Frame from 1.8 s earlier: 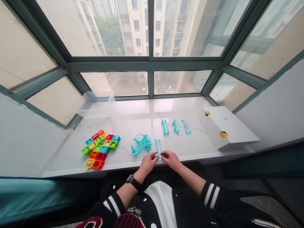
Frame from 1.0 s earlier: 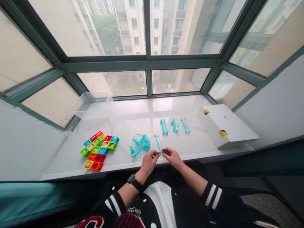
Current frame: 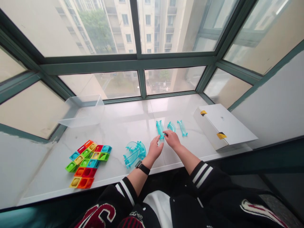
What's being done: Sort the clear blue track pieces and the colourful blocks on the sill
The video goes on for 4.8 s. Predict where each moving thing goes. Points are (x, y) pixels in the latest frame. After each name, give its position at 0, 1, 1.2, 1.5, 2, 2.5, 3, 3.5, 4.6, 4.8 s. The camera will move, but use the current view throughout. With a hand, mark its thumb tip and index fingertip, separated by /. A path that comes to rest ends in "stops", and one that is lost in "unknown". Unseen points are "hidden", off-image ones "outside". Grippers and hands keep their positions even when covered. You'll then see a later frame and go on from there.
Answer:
left hand: (162, 143)/(162, 135) (163, 144)/(161, 136) (162, 144)/(160, 135) (163, 144)/(160, 135) (161, 149)/(160, 141) (132, 170)/(131, 171) (130, 165)/(124, 157) (131, 165)/(128, 158) stops
right hand: (166, 135)/(162, 133) (165, 135)/(161, 133) (165, 137)/(162, 131) (166, 139)/(164, 133) (169, 144)/(167, 138) (169, 155)/(166, 151) (170, 155)/(167, 152) (152, 152)/(148, 148) (142, 147)/(136, 148) (142, 146)/(137, 147)

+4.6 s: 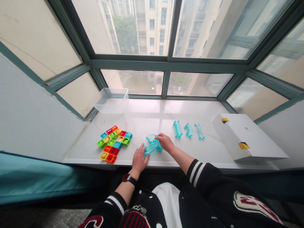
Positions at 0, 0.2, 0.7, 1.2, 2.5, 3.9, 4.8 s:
clear blue curved track piece: (152, 136) (152, 136) (157, 129) (171, 135) (193, 131) (190, 127) (190, 127)
left hand: (148, 154)/(147, 147) (148, 154)/(147, 147) (148, 154)/(147, 147) (149, 155)/(146, 146) (194, 149)/(196, 141) (179, 154)/(182, 155) (179, 155)/(182, 155)
right hand: (159, 140)/(154, 140) (159, 139)/(155, 139) (163, 135)/(162, 134) (179, 142)/(178, 140) (199, 141)/(197, 140) (193, 135)/(190, 134) (192, 135)/(190, 132)

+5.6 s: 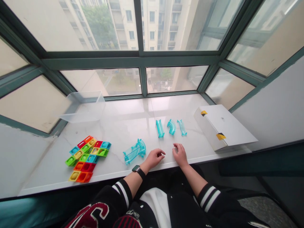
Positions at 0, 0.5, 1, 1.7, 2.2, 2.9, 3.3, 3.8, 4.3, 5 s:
clear blue wavy track piece: (134, 153) (134, 153) (134, 153) (143, 147) (146, 154) (149, 153) (186, 130) (187, 124) (176, 135) (146, 175)
left hand: (164, 156)/(165, 156) (127, 162)/(126, 157) (129, 163)/(126, 157) (128, 163)/(125, 157) (141, 157)/(137, 145) (139, 152)/(139, 146) (124, 157)/(120, 150) (125, 160)/(122, 152) (122, 158)/(119, 151) (151, 161)/(157, 174)
right hand: (174, 149)/(173, 146) (164, 153)/(162, 150) (144, 153)/(141, 153) (151, 149)/(153, 149) (155, 159)/(156, 158) (164, 164)/(163, 155) (190, 138)/(193, 135) (186, 129)/(191, 127) (188, 142)/(183, 139) (164, 168)/(156, 158)

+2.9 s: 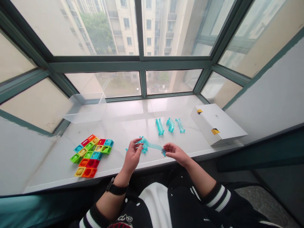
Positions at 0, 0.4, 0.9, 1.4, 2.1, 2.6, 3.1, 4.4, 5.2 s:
clear blue wavy track piece: (152, 146) (185, 126) (185, 121) (175, 130) (151, 163) (153, 147) (154, 143) (180, 123) (180, 125)
left hand: (142, 145)/(142, 141) (127, 152)/(123, 146) (128, 156)/(125, 148) (126, 153)/(123, 147) (153, 153)/(159, 163) (152, 146)/(153, 143) (146, 148)/(144, 140) (129, 154)/(126, 147) (131, 154)/(127, 148)
right hand: (165, 155)/(164, 148) (188, 133)/(191, 130) (185, 126)/(189, 124) (186, 136)/(182, 134) (166, 157)/(158, 149) (159, 156)/(157, 149) (163, 153)/(161, 144) (181, 128)/(183, 125) (182, 142)/(183, 137)

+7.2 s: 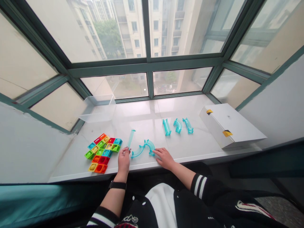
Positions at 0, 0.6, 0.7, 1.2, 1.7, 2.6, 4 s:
clear blue straight track piece: (131, 139) (163, 138) (164, 136) (167, 125) stops
left hand: (127, 147)/(128, 149) (157, 147)/(157, 148) (160, 147)/(160, 146) (169, 141)/(169, 133) (169, 137)/(168, 130) stops
right hand: (157, 159)/(152, 151) (160, 151)/(157, 144) (162, 149)/(160, 143) (171, 135)/(170, 131) (171, 130)/(169, 127) stops

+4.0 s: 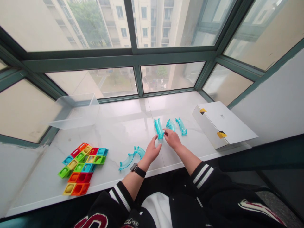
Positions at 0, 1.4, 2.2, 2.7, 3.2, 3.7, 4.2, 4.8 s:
clear blue curved track piece: (141, 151) (141, 157) (147, 158) (163, 153) (171, 152) (176, 130) (172, 124) (172, 124)
clear blue curved track piece: (127, 163) (125, 164) (123, 168) (125, 164) (121, 167) stops
left hand: (161, 144)/(158, 135) (125, 168)/(124, 162) (120, 168)/(122, 168) (121, 164)/(121, 159) (143, 165)/(145, 159) (178, 152)/(179, 140) (166, 160)/(170, 154) (165, 160)/(169, 155)
right hand: (165, 135)/(162, 130) (149, 170)/(144, 162) (155, 164)/(151, 158) (169, 160)/(167, 156) (176, 161)/(173, 157) (182, 141)/(179, 137) (176, 131)/(174, 129) (176, 132)/(173, 129)

